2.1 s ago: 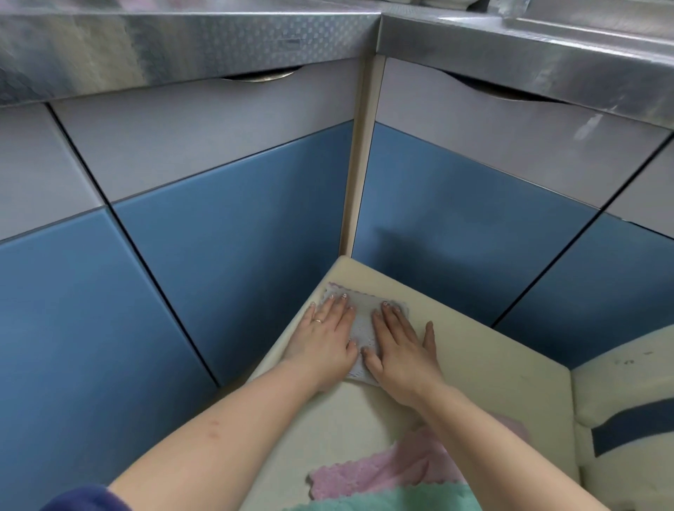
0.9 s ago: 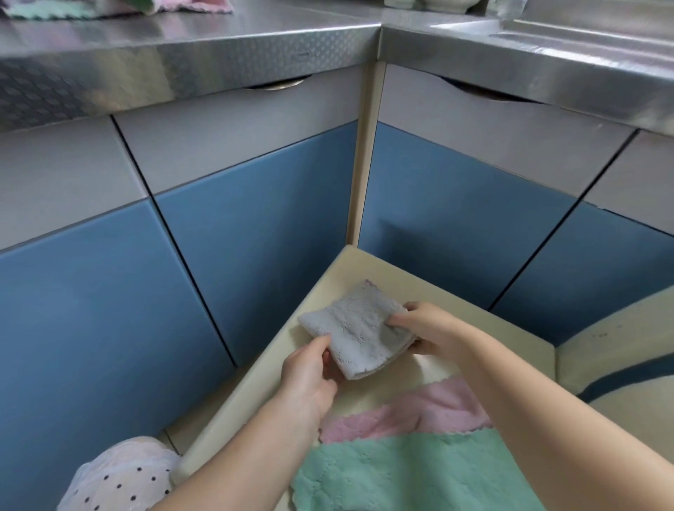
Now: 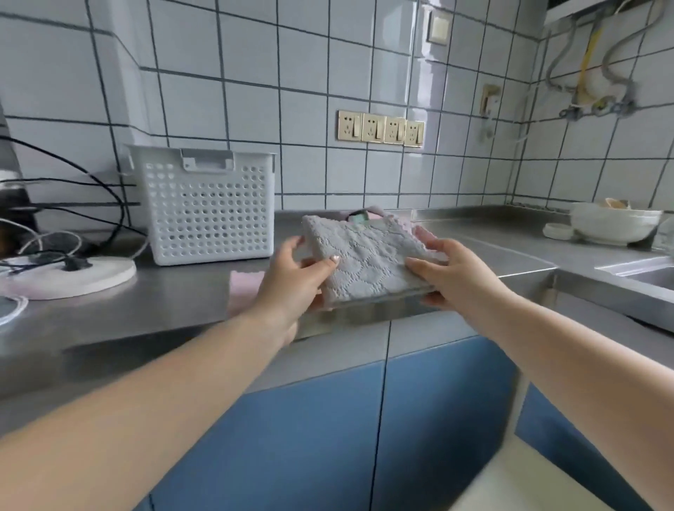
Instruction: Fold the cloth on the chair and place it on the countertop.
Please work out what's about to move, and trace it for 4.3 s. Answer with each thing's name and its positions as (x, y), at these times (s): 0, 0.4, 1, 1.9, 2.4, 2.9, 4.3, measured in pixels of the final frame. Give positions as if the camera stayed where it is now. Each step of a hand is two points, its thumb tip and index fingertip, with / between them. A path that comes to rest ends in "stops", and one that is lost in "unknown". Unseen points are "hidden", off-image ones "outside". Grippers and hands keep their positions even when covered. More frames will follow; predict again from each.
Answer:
folded gray cloth: (371, 258) (276, 262) (266, 276) (269, 279) (275, 282) (275, 282) hidden
left hand: (335, 255)/(309, 230) (248, 260)/(259, 249) (246, 276)/(252, 269) (271, 275)/(265, 266) (266, 269)/(269, 264) (429, 324)/(429, 314) outside
right hand: (403, 256)/(412, 240) (313, 258)/(308, 253) (303, 272)/(300, 271) (284, 281)/(281, 276) (358, 256)/(352, 260) (505, 339)/(475, 344) outside

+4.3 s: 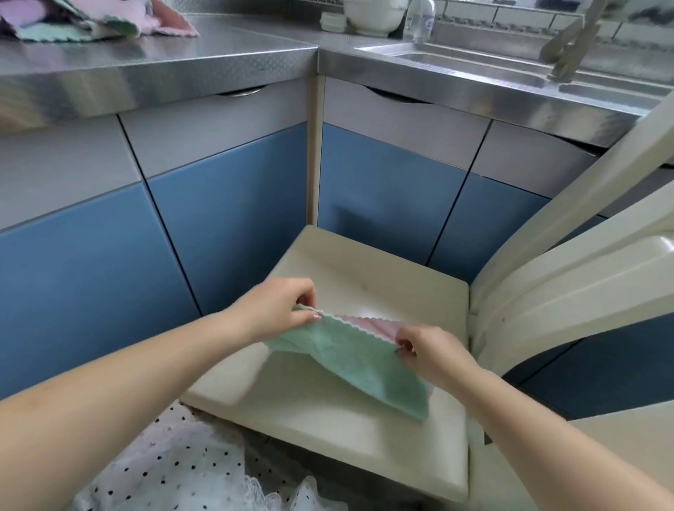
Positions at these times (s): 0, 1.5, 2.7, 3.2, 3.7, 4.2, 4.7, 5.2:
green cloth with pink reverse: (358, 355) (350, 333) (351, 341) (352, 337) (352, 338) (344, 335) (334, 373) (333, 379)
left hand: (321, 314)/(310, 310) (284, 336)/(282, 344) (296, 301)/(284, 287) (345, 340)/(347, 313) (336, 342)/(319, 306) (335, 387)/(350, 373) (282, 361)/(303, 352) (282, 377)/(304, 374)
right hand: (398, 344)/(397, 341) (415, 366)/(416, 367) (418, 337)/(423, 331) (349, 341)/(348, 318) (365, 349)/(383, 319) (364, 345)/(349, 333) (375, 386)/(362, 375) (372, 419)/(361, 400)

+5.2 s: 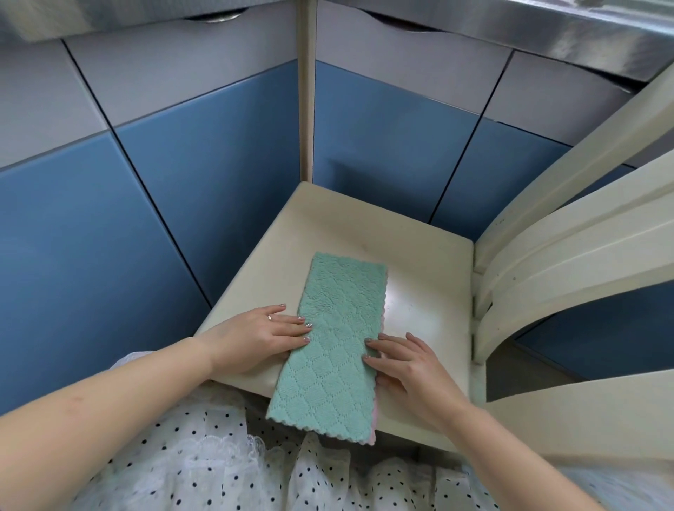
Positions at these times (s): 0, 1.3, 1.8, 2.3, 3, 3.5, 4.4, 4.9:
green cloth with pink reverse: (336, 343) (351, 294) (351, 291) (346, 292) (350, 297) (351, 298) (328, 232) outside
left hand: (282, 341)/(305, 338) (320, 290)/(305, 301) (317, 271)/(301, 278) (340, 283)/(337, 256) (333, 279)/(316, 246) (316, 266)/(298, 269) (284, 218)/(292, 220) outside
right hand: (375, 380)/(363, 362) (395, 300)/(395, 317) (397, 277)/(401, 279) (345, 287)/(348, 264) (364, 288)/(381, 269) (376, 289)/(382, 295) (355, 214)/(347, 220) outside

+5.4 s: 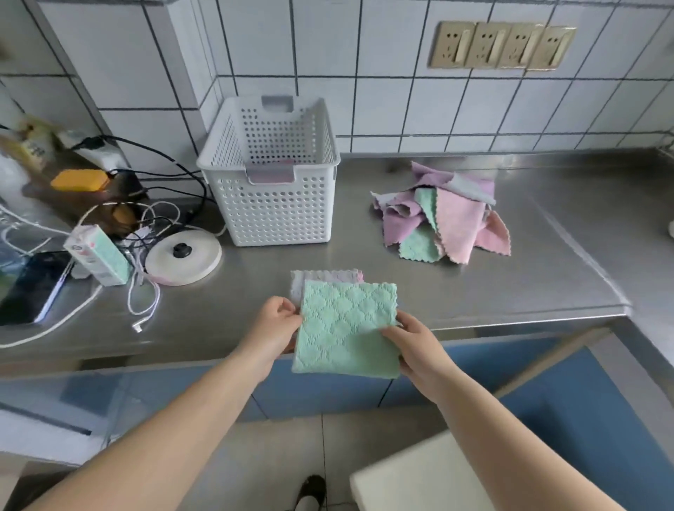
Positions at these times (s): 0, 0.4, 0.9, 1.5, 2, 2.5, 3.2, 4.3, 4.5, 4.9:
green cloth with pink reverse: (348, 328) (326, 294) (325, 297) (326, 299) (325, 302) (292, 251) (253, 99) (271, 146) (276, 151) (278, 155)
folded pink cloth: (330, 341) (330, 341) (330, 341) (330, 341) (327, 344) (292, 297) (264, 148) (271, 173) (278, 179) (276, 180)
left hand: (299, 319)/(296, 314) (294, 293)/(301, 277) (295, 284)/(297, 272) (314, 298)/(311, 272) (297, 295)/(295, 293) (265, 243)/(269, 249) (230, 111)/(238, 120) unknown
right hand: (383, 331)/(374, 315) (360, 296)/(353, 280) (359, 289)/(367, 269) (328, 305)/(340, 281) (349, 302)/(355, 312) (321, 251)/(316, 262) (300, 104)/(294, 114) (293, 153)/(291, 159) (293, 164)/(291, 168) (295, 173)/(290, 177)

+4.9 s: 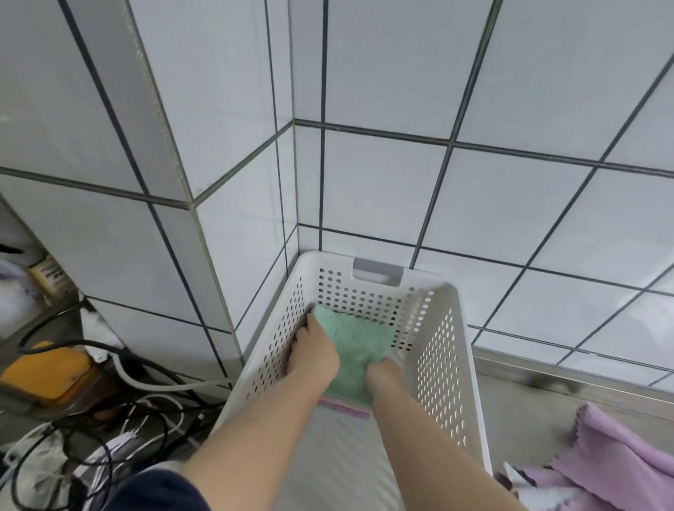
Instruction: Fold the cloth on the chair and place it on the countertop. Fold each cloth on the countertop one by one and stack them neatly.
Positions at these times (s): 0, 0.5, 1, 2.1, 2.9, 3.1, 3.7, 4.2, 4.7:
green cloth with pink reverse: (356, 348) (353, 348) (347, 372) (347, 372) (347, 372) (347, 372) hidden hidden hidden
gray cloth with purple reverse: (623, 461) (623, 461) (623, 461) (623, 461) (660, 480) (657, 477) outside outside outside
left hand: (319, 347)/(305, 306) (348, 355)/(333, 323) (347, 326)/(348, 313) outside outside/(622, 461) (627, 499)/(609, 458) outside unknown
right hand: (376, 369)/(367, 367) (367, 360)/(362, 355) (371, 324)/(401, 311) outside outside outside/(651, 508) outside unknown

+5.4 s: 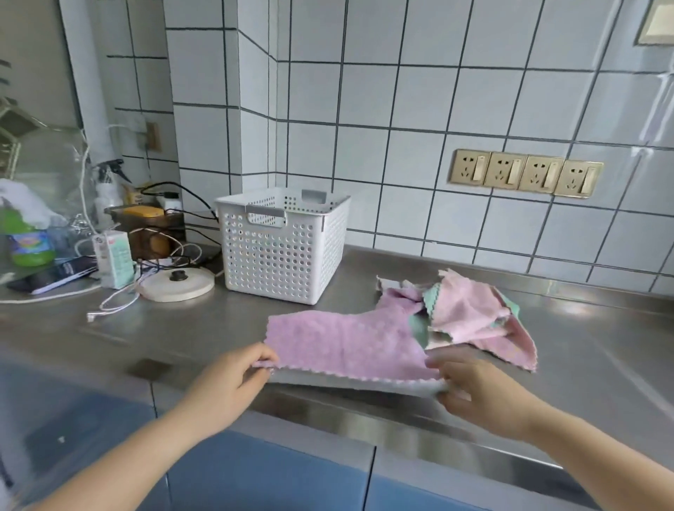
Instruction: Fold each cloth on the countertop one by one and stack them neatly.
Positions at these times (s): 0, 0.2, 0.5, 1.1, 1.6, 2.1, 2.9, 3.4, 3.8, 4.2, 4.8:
gray cloth with purple reverse: (351, 348) (351, 371) (350, 364) (345, 356) (347, 353) (346, 352) (332, 353) (314, 382) (306, 384) (303, 360) (294, 334)
left hand: (273, 370)/(281, 373) (274, 375)/(282, 371) (276, 338)/(283, 321) (284, 323)/(283, 305) (327, 331)/(333, 326) (336, 357)/(338, 331) (338, 395)/(344, 393) (271, 378)/(274, 385) (264, 420)/(298, 380) (278, 393)/(306, 377) (264, 330)/(270, 312)
right hand: (438, 394)/(434, 391) (445, 394)/(461, 400) (424, 344)/(443, 357) (403, 333)/(411, 331) (372, 326)/(363, 320) (351, 361)/(367, 334) (364, 346)/(350, 351) (347, 375)/(338, 381) (356, 454)/(322, 375) (353, 382)/(340, 372) (322, 311)/(328, 325)

